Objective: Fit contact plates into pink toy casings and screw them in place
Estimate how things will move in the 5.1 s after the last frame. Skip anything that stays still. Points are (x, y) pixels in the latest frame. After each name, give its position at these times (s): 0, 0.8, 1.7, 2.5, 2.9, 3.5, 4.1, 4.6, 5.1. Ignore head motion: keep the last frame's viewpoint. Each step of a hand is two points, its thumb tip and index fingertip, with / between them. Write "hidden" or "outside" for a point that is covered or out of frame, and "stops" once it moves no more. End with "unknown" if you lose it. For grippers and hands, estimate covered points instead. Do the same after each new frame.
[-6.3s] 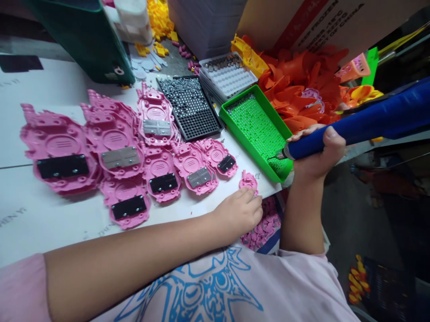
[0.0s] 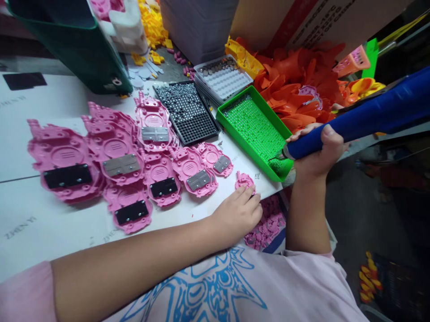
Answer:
blue electric screwdriver: (356, 123) (361, 129) (333, 153) (325, 162) (334, 162) (383, 134) (371, 124) (370, 125) (378, 121)
right hand: (327, 129)/(319, 133) (346, 126)/(323, 131) (317, 157)/(297, 161) (303, 172)/(287, 163) (291, 180)/(278, 165) (366, 135)/(335, 137) (324, 135)/(312, 140) (326, 132)/(311, 140) (331, 132)/(313, 138)

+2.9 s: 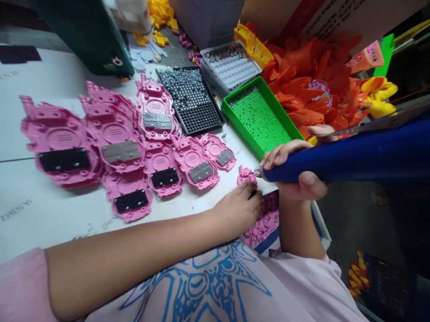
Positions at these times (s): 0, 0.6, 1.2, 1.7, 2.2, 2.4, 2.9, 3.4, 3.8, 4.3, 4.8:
blue electric screwdriver: (349, 158) (403, 131) (389, 120) (387, 121) (397, 118) (394, 115) (389, 117) (396, 127) (379, 146) (360, 143) (335, 154)
right hand: (300, 175)/(286, 159) (384, 131)/(348, 133) (335, 131)/(321, 136) (338, 128)/(320, 136) (343, 128)/(322, 134) (334, 129)/(320, 134) (335, 127)/(319, 133) (378, 124)/(345, 129) (374, 144)/(355, 147) (327, 154)/(318, 150) (311, 165)/(297, 154)

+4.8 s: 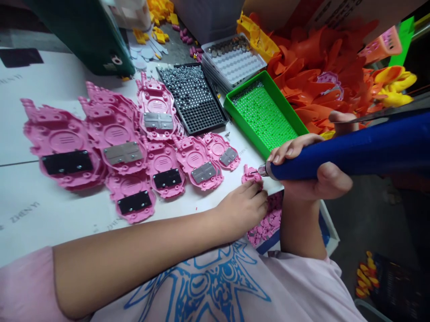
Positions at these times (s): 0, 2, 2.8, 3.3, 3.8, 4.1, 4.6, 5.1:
blue electric screwdriver: (351, 154) (421, 108) outside (423, 104) (420, 106) (419, 104) (416, 106) hidden
pink casing with grey plate: (224, 152) (239, 168) (252, 177) stops
right hand: (322, 167)/(306, 154) (356, 118)/(351, 115) (369, 115)/(341, 125) (356, 117)/(339, 125) (361, 115)/(336, 126) (354, 118)/(337, 127) (357, 117)/(335, 128) unknown

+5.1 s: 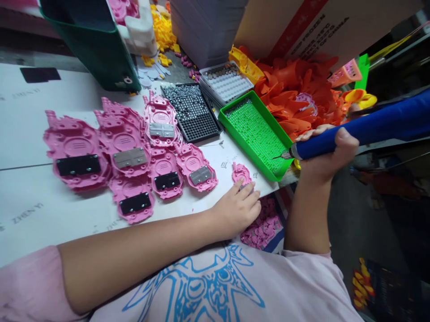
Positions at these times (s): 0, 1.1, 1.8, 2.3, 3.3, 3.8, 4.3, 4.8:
blue electric screwdriver: hidden (325, 130) (324, 132) (313, 140) (336, 131) (345, 127) (348, 136) (326, 149)

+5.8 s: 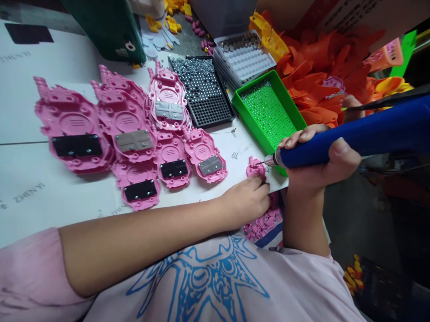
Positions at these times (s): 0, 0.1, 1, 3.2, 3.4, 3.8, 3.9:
blue electric screwdriver: (355, 139) (352, 143) (391, 159) (403, 136) (400, 152) (379, 140) (377, 140)
pink casing with grey plate: (206, 157) (206, 157) (206, 157) (247, 170) stops
left hand: (265, 202)/(262, 201) (265, 202)/(262, 201) (263, 206)/(266, 198) (253, 199)/(260, 190) stops
right hand: (336, 139)/(311, 143) (327, 145)/(306, 145) (397, 155)/(358, 150) (415, 131)/(372, 132) outside/(402, 141) (355, 140)/(322, 143) (349, 139)/(316, 142)

